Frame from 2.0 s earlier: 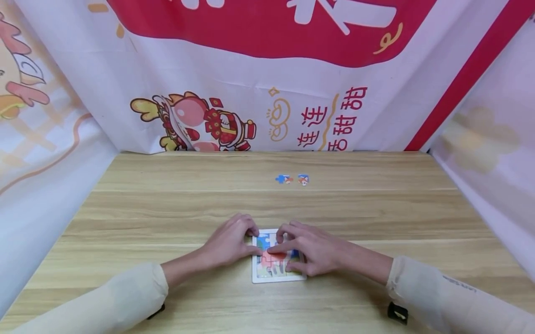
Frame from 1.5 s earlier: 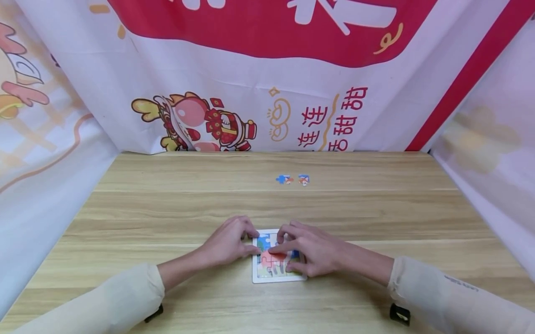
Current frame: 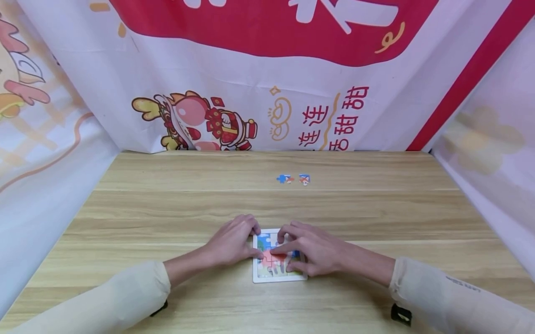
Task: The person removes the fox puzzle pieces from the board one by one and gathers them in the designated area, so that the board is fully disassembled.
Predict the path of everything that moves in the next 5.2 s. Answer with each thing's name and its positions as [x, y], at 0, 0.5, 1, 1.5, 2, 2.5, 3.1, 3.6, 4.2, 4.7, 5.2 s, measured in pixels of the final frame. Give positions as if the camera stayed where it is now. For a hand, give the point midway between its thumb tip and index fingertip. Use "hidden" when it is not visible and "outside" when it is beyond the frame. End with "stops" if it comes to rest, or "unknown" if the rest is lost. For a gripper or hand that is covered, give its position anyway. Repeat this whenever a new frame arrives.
blue and green corner puzzle piece: [264, 241] [264, 241] [264, 241] [264, 241] [264, 241] [264, 241] [265, 240] [264, 239] [261, 225] [260, 215] [259, 201]
left hand: [257, 245] [257, 245] [257, 245] [257, 245] [257, 244] [258, 244] [258, 239] [258, 233] [255, 219] [254, 209] [252, 196]

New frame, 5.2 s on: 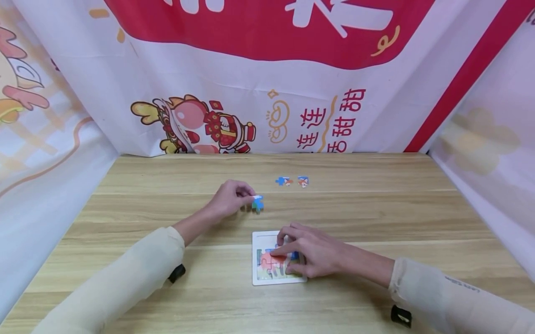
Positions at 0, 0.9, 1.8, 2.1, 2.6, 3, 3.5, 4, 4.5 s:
blue and green corner puzzle piece: [257, 203] [264, 184] stops
left hand: [251, 198] [257, 178] [257, 180] [257, 180] [259, 190] [263, 211] [266, 243] [269, 258] [270, 257]
right hand: [274, 260] [274, 260] [273, 260] [274, 260] [274, 260] [280, 253] [287, 251] stops

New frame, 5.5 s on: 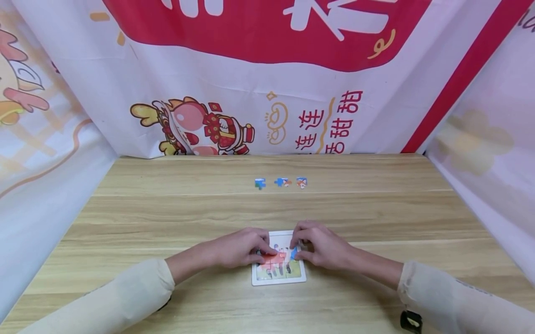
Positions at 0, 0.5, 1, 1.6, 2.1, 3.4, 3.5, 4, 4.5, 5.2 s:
orange, white and blue puzzle piece: [291, 255] [292, 254] [291, 254] [291, 251] [292, 244] [300, 203] [301, 201] [301, 196] stops
right hand: [288, 253] [288, 251] [289, 251] [292, 248] [293, 241] [300, 199] [300, 197] stops

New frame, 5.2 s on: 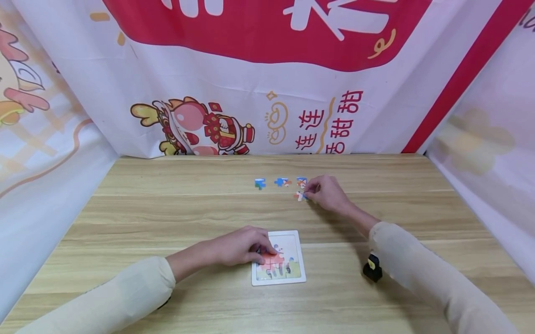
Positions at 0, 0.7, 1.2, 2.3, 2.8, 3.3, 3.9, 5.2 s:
left hand: [268, 258] [268, 258] [260, 263] [259, 270] stops
right hand: [301, 194] [298, 207] [289, 227] [272, 251] [271, 252] [270, 252] [272, 251] [273, 248]

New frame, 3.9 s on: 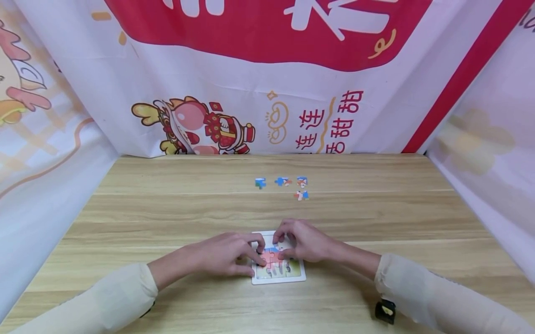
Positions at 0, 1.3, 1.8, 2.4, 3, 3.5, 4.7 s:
orange puzzle piece with blue tip: [275, 255] [276, 254] [276, 254] [276, 254] [279, 245] [281, 223] [285, 197]
left hand: [258, 269] [258, 272] [263, 278] stops
right hand: [272, 251] [273, 247] [273, 247] [273, 247] [275, 235] [278, 215] [281, 190]

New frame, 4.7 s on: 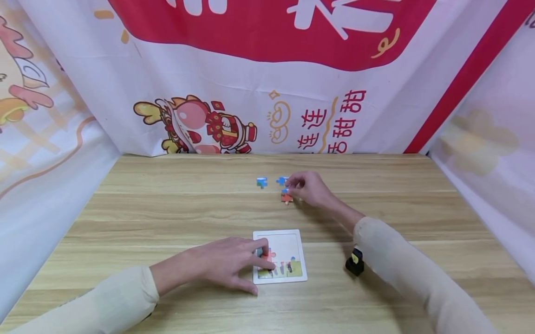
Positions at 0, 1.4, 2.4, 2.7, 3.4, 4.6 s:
left hand: [264, 279] [265, 279] [263, 256] [263, 255] stops
right hand: [283, 190] [283, 194] [286, 238] [283, 259] [276, 280] [276, 282]

